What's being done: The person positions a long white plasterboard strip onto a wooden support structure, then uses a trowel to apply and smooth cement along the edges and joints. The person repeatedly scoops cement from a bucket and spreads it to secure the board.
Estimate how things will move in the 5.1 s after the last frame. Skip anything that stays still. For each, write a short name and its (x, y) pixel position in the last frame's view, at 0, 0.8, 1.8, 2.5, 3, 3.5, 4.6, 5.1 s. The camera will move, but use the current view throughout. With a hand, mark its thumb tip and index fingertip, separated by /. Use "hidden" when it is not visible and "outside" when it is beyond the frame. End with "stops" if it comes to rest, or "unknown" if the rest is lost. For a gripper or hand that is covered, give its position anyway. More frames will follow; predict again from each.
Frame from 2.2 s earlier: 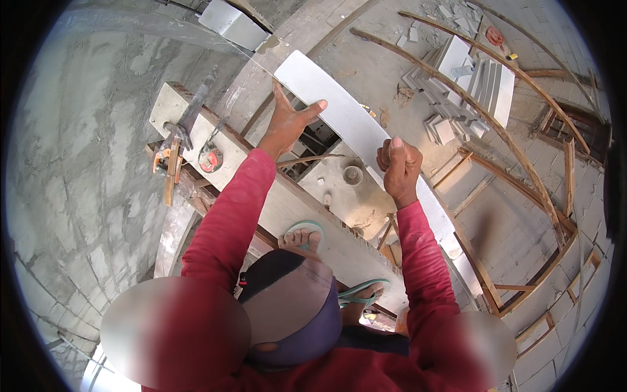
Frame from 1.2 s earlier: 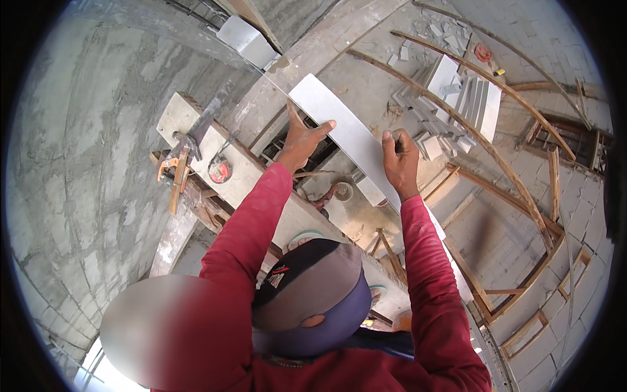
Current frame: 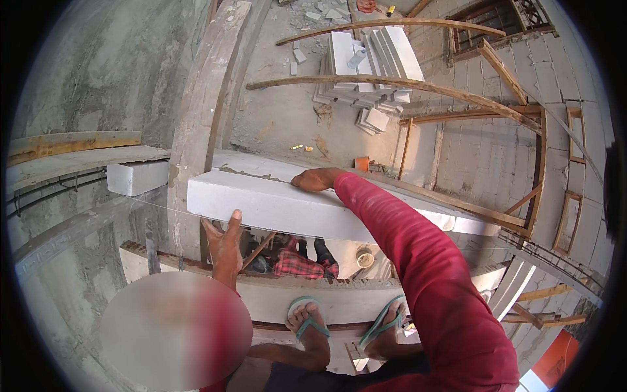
long white block: (284, 206) (286, 210) (312, 195) stops
left hand: (240, 215)/(206, 203) (232, 213)/(207, 202) (280, 300)/(274, 295) (276, 299)/(275, 291) (260, 209)/(266, 204) (257, 189)/(271, 179) (244, 241)/(237, 225) (247, 216)/(244, 205)
right hand: (292, 181)/(297, 183) (324, 181)/(319, 177) (406, 195)/(397, 182) (431, 207)/(423, 193) (463, 227)/(461, 212) (453, 246)/(451, 234) (481, 330)/(484, 323) (443, 345)/(438, 350)

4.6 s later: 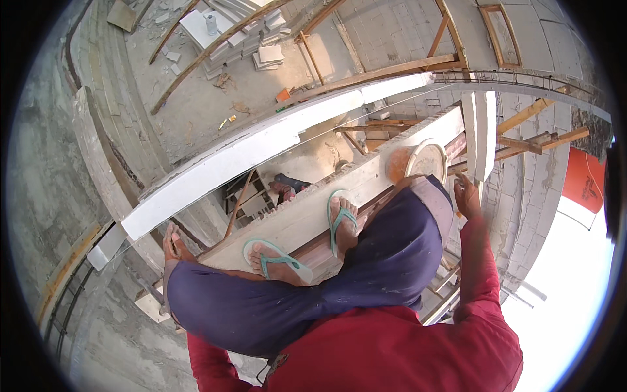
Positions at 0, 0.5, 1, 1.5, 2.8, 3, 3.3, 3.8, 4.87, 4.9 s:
cement trowel with wooden handle: hidden (414, 201) (438, 195) (433, 199) (392, 227) (420, 226) (429, 202) (432, 203) (262, 207) (257, 206)
left hand: (174, 234)/(169, 225) (171, 215)/(169, 209) (197, 240)/(193, 232) (226, 270)/(220, 260) (218, 258)/(216, 249) (222, 259)/(217, 250) (231, 257)/(225, 250) (224, 262)/(217, 257) (243, 245)/(209, 246) (245, 245)/(210, 246)
right hand: (457, 183)/(457, 174) (428, 215)/(429, 221) (442, 231)/(453, 222) (419, 229)/(425, 227) (393, 279)/(398, 276) (408, 260)/(414, 257) (438, 221)/(445, 215) (431, 219)/(433, 215) (284, 203)/(275, 195) (277, 205)/(268, 197)

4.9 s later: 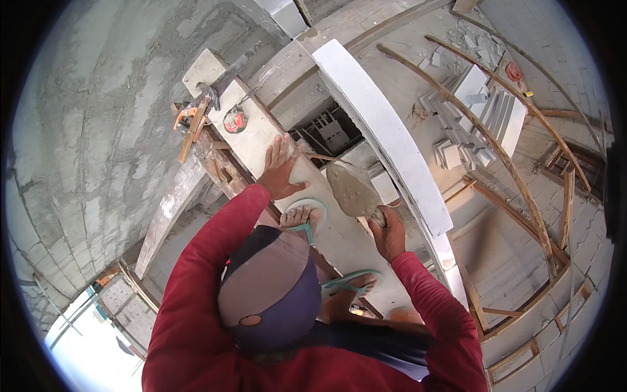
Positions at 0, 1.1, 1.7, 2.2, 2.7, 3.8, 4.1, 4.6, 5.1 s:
cement trowel with wooden handle: (359, 197) (350, 105) (352, 109) (340, 98) (367, 127) (368, 136) (359, 118) (391, 158) (370, 131)
left hand: (308, 185)/(300, 143) (318, 185)/(312, 140) unknown
right hand: (371, 222)/(377, 211) (346, 127)/(350, 135) (349, 129)/(352, 141) (338, 121)/(342, 127) (359, 150)/(363, 161) (360, 160)/(367, 168) (355, 139)/(358, 147) (385, 183)/(393, 184) (362, 154)/(372, 156)

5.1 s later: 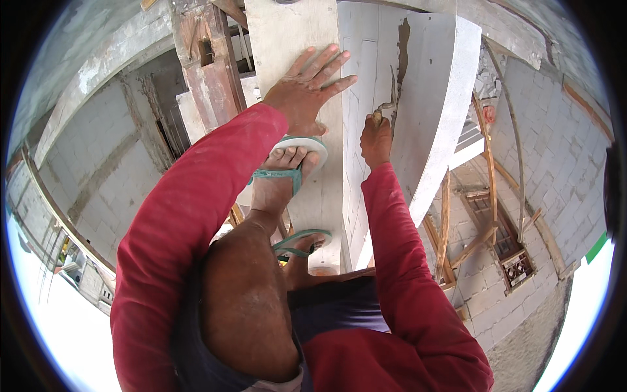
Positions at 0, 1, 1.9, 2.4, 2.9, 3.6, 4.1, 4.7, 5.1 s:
cement trowel with wooden handle: (391, 98) (397, 146) (296, 314) (289, 307) (361, 265) (390, 110) (393, 97) (392, 66) (393, 113)
left hand: (323, 125)/(356, 77) (316, 129)/(346, 74) (268, 76)/(318, 37) (262, 69)/(314, 33) (278, 109)/(324, 60) (298, 125)/(349, 78) stops
right hand: (369, 114)/(374, 119) (385, 156)/(391, 151) (291, 329)/(284, 334) (280, 310)/(273, 309) (347, 276)/(355, 273) (375, 119)/(364, 133) (373, 111)/(365, 124) (363, 75)/(362, 86) (362, 118)/(363, 128)

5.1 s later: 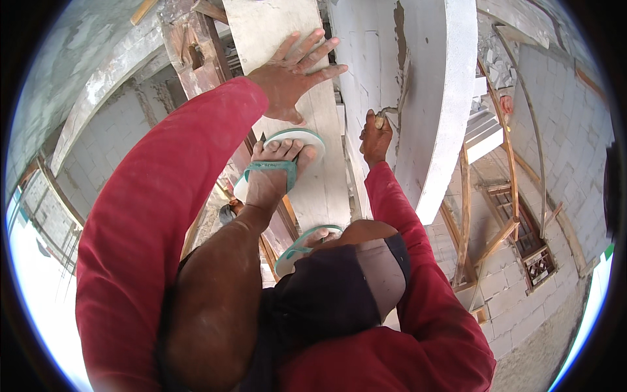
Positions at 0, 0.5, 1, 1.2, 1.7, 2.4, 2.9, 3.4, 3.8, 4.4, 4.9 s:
cement trowel with wooden handle: (400, 103) (398, 132) (400, 126) (391, 171) (345, 324) (311, 316) (378, 282) (387, 132) (393, 145) (387, 146) (394, 161)
right hand: (368, 110)/(369, 120) (368, 145)/(370, 155) (373, 148)/(369, 156) (371, 205)/(378, 204) (335, 335)/(338, 338) (295, 319)/(293, 319) (365, 287)/(372, 284) (362, 155)/(357, 163) (367, 160)/(365, 173) (365, 159)/(363, 171) (370, 183)/(369, 187)

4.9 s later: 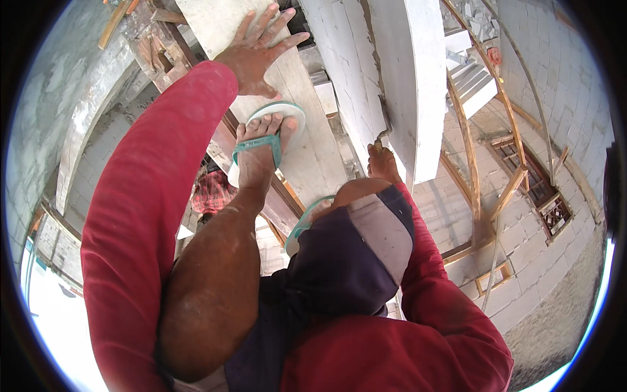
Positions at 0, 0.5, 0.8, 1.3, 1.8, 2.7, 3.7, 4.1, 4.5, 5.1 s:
cement trowel with wooden handle: (385, 122) (370, 70) (387, 94) (369, 40) (383, 50) (467, 65) (332, 286) (400, 246) (416, 110) (406, 90)
right hand: (366, 148)/(366, 153) (356, 93)/(359, 104) (365, 123)/(366, 133) (352, 70)/(353, 79) (360, 83)/(365, 91) (446, 121)/(454, 106) (323, 311)/(326, 310) (395, 274)/(400, 270) (428, 124)/(429, 125) (421, 107)/(423, 111)

